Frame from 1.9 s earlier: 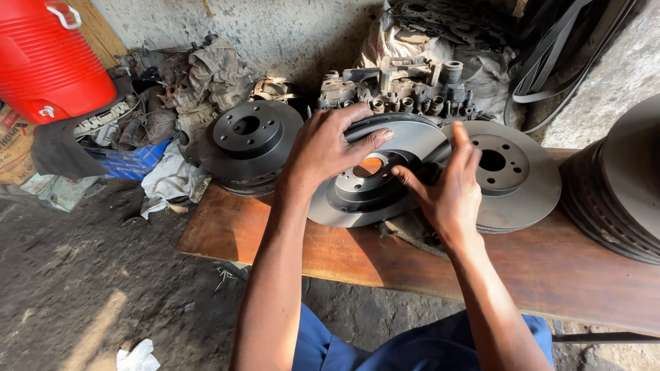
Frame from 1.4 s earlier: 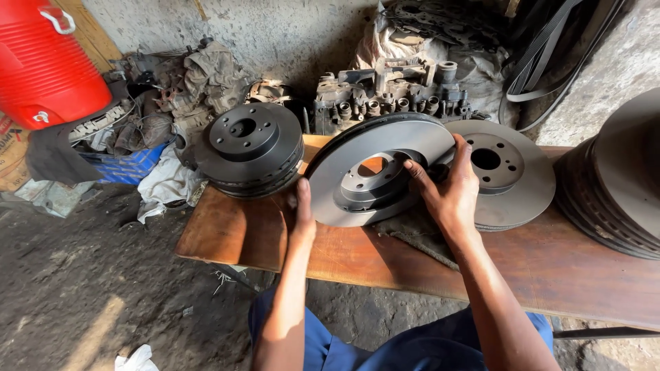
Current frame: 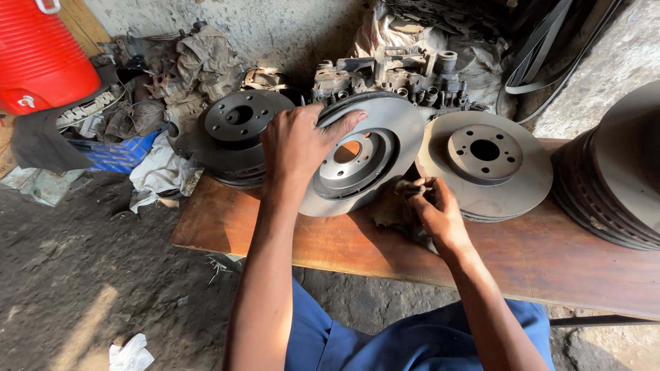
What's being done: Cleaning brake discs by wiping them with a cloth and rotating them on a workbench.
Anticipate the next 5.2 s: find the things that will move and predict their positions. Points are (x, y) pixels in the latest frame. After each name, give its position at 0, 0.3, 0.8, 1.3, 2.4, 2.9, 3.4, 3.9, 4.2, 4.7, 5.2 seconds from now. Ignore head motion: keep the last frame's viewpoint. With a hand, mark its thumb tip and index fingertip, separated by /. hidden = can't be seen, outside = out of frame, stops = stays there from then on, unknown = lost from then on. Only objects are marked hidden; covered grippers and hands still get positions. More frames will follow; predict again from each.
dirty olive-brown cloth: (404, 209) (401, 182) (398, 194) (378, 224) (349, 230) (360, 236) (354, 231) (359, 236) (351, 232) (360, 237) (357, 234)
left hand: (361, 114)/(312, 139) (368, 103)/(322, 127) (378, 108)/(333, 127) (379, 108)/(332, 128) (372, 102)/(329, 124) (372, 104)/(325, 126) (369, 100)/(326, 124) stops
right hand: (410, 199)/(414, 187) (402, 172)/(403, 159) (375, 192)/(366, 170) (338, 200)/(334, 175) (336, 202)/(334, 189) (352, 199)/(348, 190) (333, 198)/(324, 185) (351, 200)/(349, 194) (329, 192)/(331, 183) (354, 207)/(342, 192) (349, 199)/(341, 188)

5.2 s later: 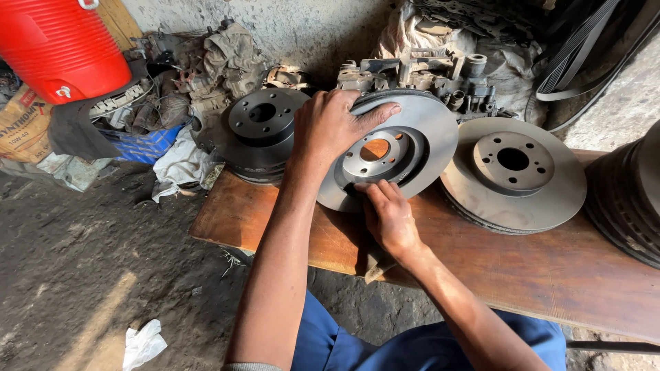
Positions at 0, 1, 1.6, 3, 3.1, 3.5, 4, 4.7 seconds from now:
silver vented brake disc: (382, 150) (382, 146) (384, 153) (387, 146) (386, 146) (385, 149) (396, 150) (387, 149)
dirty olive-brown cloth: (373, 239) (375, 240) (405, 236) (386, 217) (387, 217) (378, 219) (374, 195) (365, 220)
left hand: (397, 107)/(352, 122) (398, 100)/(356, 118) (396, 114)/(348, 127) (405, 103)/(358, 118) (400, 101)/(351, 118) (400, 99)/(351, 121) (410, 89)/(367, 119) (392, 85)/(352, 124)
right hand: (367, 203)/(359, 191) (366, 204)/(357, 190) (410, 199)/(398, 182) (344, 185)/(343, 168) (348, 185)/(339, 170) (346, 183)/(344, 168) (358, 157)/(363, 144) (375, 213)/(366, 193)

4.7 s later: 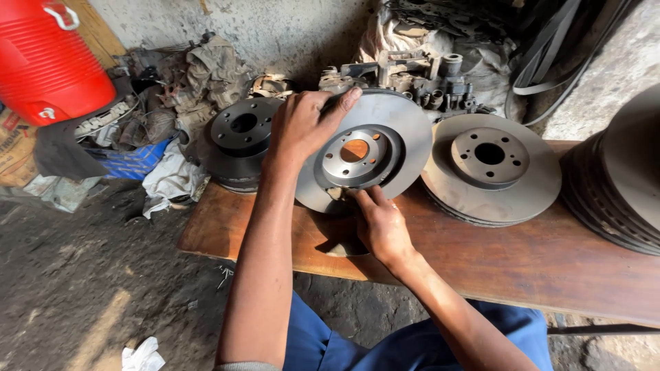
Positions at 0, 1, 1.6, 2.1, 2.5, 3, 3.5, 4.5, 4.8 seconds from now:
silver vented brake disc: (359, 151) (363, 158) (367, 157) (343, 164) (351, 163) (357, 159) (359, 159) (355, 153) (356, 152)
dirty olive-brown cloth: (349, 222) (423, 211) (422, 216) (399, 222) (402, 217) (404, 228) (396, 218) (390, 212) (391, 211)
left hand: (358, 91)/(324, 130) (367, 128)/(334, 143) (332, 148)/(316, 165) (339, 143)/(286, 152) (358, 134)/(312, 139) (365, 123)/(326, 130) (368, 128)/(328, 135) (362, 118)/(323, 127) (363, 111)/(323, 124)
right hand: (358, 215)/(348, 195) (407, 158)/(440, 140) (408, 166)/(442, 152) (374, 191)/(404, 188) (396, 180)/(405, 177) (377, 199)/(377, 185) (352, 215)/(355, 195) (344, 204)/(341, 187) (353, 205)/(349, 190)

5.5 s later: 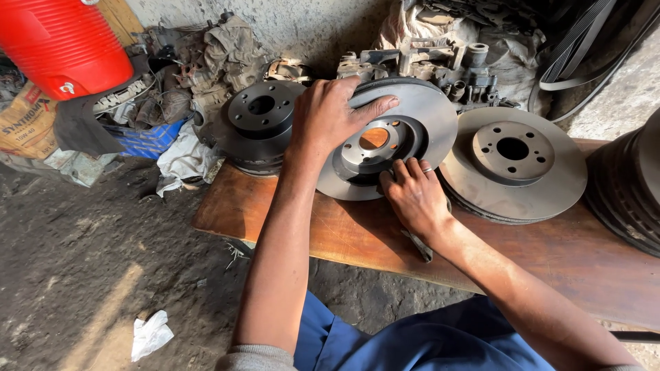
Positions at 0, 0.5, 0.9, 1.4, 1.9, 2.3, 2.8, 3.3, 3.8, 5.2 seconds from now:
dirty olive-brown cloth: (415, 218) (414, 210) (413, 216) (394, 207) (397, 217) (387, 215) (428, 197) (418, 197) (398, 211) (392, 191)
left hand: (396, 101)/(351, 109) (388, 97)/(344, 107) (390, 95)/(346, 108) (392, 93)/(347, 104) (392, 96)/(348, 107) (388, 101)/(347, 110) (391, 101)/(349, 109) (389, 104)/(350, 115) (391, 107)/(353, 116) (374, 87)/(346, 102)
right hand: (393, 190)/(391, 183) (371, 193)/(368, 178) (371, 194)/(370, 178) (340, 181)/(339, 166) (358, 191)/(353, 181) (407, 189)/(405, 174) (448, 165)/(453, 151) (387, 182)/(380, 160) (357, 190)/(358, 173) (418, 160)/(420, 163)

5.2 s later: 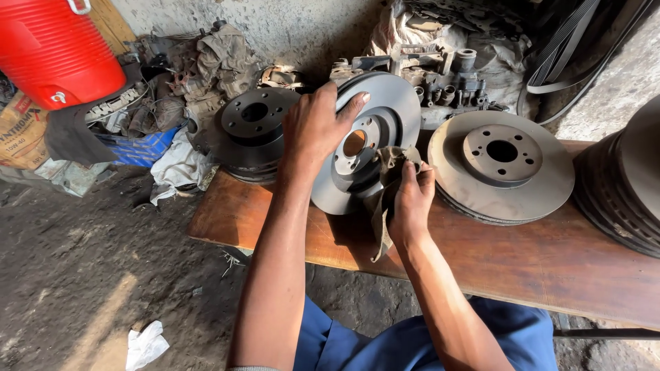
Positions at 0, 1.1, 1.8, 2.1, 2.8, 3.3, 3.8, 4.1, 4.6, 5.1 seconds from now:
silver vented brake disc: (362, 143) (360, 146) (365, 143) (369, 143) (376, 145) (375, 142) (373, 140) (368, 139) (363, 140) (359, 137)
dirty olive-brown cloth: (386, 196) (368, 190) (375, 201) (373, 208) (392, 144) (406, 167) (397, 155) (388, 157) (381, 195) (389, 212)
left hand: (366, 94)/(339, 109) (354, 104)/(329, 86) (364, 103)/(340, 81) (368, 96)/(350, 91) (381, 100)/(360, 81) (380, 100)/(362, 81) (378, 97)/(357, 71) (371, 94)/(349, 61) (360, 94)/(342, 85) (333, 85)/(347, 64)
right hand: (410, 165)/(412, 168) (367, 142)/(374, 141) (359, 156)/(347, 149) (372, 172)/(354, 171) (392, 163)/(378, 142) (362, 166)/(356, 147) (363, 159)/(369, 136) (359, 160)/(370, 136) (366, 172)/(360, 164) (337, 229)/(347, 195)

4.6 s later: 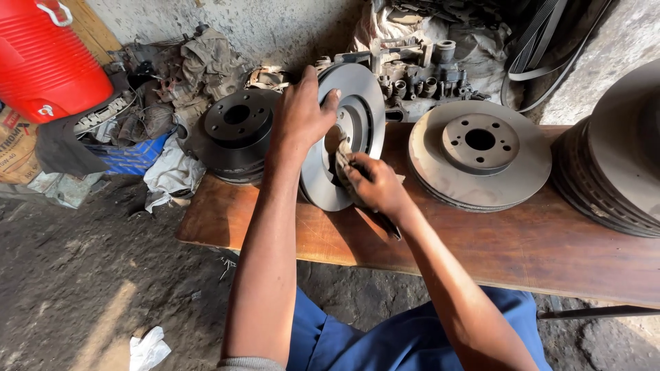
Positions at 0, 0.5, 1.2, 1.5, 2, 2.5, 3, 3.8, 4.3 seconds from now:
silver vented brake disc: (342, 137) (337, 135) (339, 134) (341, 136) (355, 130) (353, 129) (355, 124) (350, 133) (362, 123)
dirty olive-brown cloth: (363, 190) (369, 206) (376, 118) (374, 136) (359, 157) (393, 113) (359, 161) (400, 103) (356, 164)
left hand: (336, 92)/(318, 84) (307, 84)/(321, 63) (331, 78)/(339, 59) (341, 63)/(357, 73) (356, 65)/(368, 54) (361, 65)/(372, 55) (342, 46)/(370, 57) (368, 69)/(381, 55) (359, 44)/(381, 55)
right hand: (346, 168)/(342, 161) (319, 225)/(328, 191) (349, 106)/(355, 77) (341, 137)/(347, 109) (344, 181)/(338, 155) (388, 102)/(391, 76) (327, 189)/(318, 166) (375, 87)/(391, 57) (312, 194)/(321, 188)

